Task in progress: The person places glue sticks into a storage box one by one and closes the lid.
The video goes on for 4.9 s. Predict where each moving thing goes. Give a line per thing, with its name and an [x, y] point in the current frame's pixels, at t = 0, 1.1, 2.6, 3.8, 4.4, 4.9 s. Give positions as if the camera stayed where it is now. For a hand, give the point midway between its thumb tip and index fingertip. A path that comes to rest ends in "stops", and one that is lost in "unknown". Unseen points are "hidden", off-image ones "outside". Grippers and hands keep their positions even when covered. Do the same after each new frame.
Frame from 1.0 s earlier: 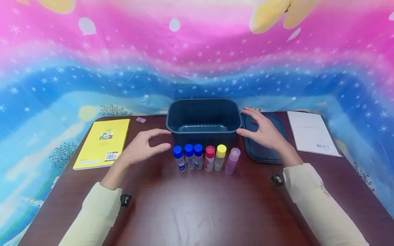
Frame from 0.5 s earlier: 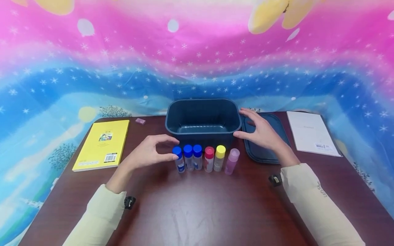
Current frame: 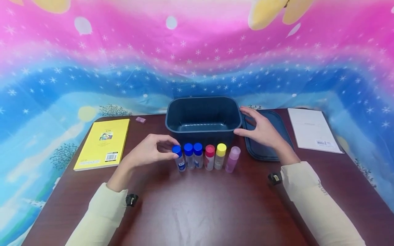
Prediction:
blue-capped glue stick: [179, 158] [170, 140] [174, 115] [188, 115] [193, 115] [194, 114]
left hand: [180, 152] [165, 130] [162, 106] [188, 102] [195, 102] [196, 103]

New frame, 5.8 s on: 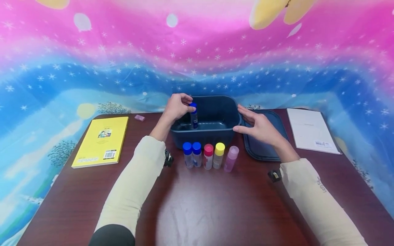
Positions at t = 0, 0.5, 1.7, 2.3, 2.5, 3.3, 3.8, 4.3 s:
blue-capped glue stick: [188, 155] [188, 155] [188, 155] [188, 155] [188, 155] [186, 155] [179, 146] [174, 133]
left hand: [196, 104] [192, 103] [182, 128] [186, 143] [188, 146] [188, 148] [179, 137] [167, 122]

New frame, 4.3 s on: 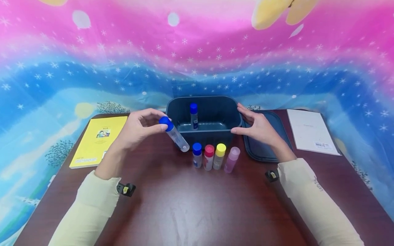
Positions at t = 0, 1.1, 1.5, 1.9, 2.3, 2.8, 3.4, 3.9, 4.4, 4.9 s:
blue-capped glue stick: [175, 134] [175, 116] [178, 116] [184, 117] [190, 118] [193, 119] stops
left hand: [168, 123] [160, 106] [171, 106] [183, 106] [189, 107] [194, 109] [198, 113] stops

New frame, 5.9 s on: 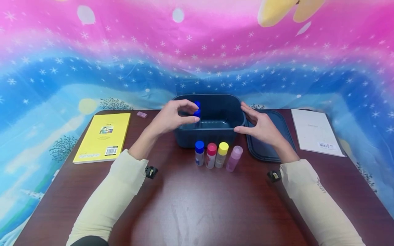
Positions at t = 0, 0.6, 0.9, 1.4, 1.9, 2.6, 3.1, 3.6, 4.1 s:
blue-capped glue stick: [199, 154] [199, 154] [199, 154] [199, 154] [199, 153] [193, 145] [187, 131] [184, 122] [182, 113]
left hand: [200, 114] [202, 135] [203, 142] [205, 147] [203, 148] [192, 136] [181, 119] [173, 109] [171, 102]

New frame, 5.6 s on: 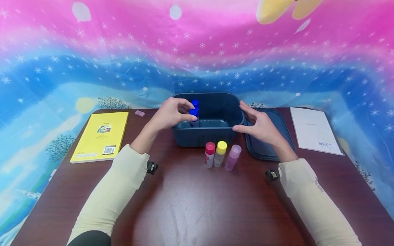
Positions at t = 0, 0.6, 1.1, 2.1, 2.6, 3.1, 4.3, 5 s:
left hand: [198, 115] [198, 120] [197, 120] [191, 118] [182, 105] [174, 103] [173, 107] [173, 108]
right hand: [239, 114] [239, 115] [239, 115] [239, 115] [241, 115] [248, 115] [236, 150] [239, 145]

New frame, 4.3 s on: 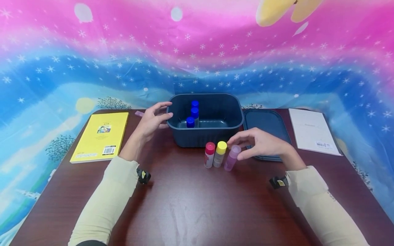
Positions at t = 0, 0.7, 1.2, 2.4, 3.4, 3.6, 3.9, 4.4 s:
pink glue stick: [232, 158] [234, 155] [238, 140] [236, 111] [217, 112] [215, 112] [213, 110] [210, 111]
right hand: [235, 150] [239, 145] [245, 128] [253, 97] [222, 99] [219, 99] [216, 99] [211, 101]

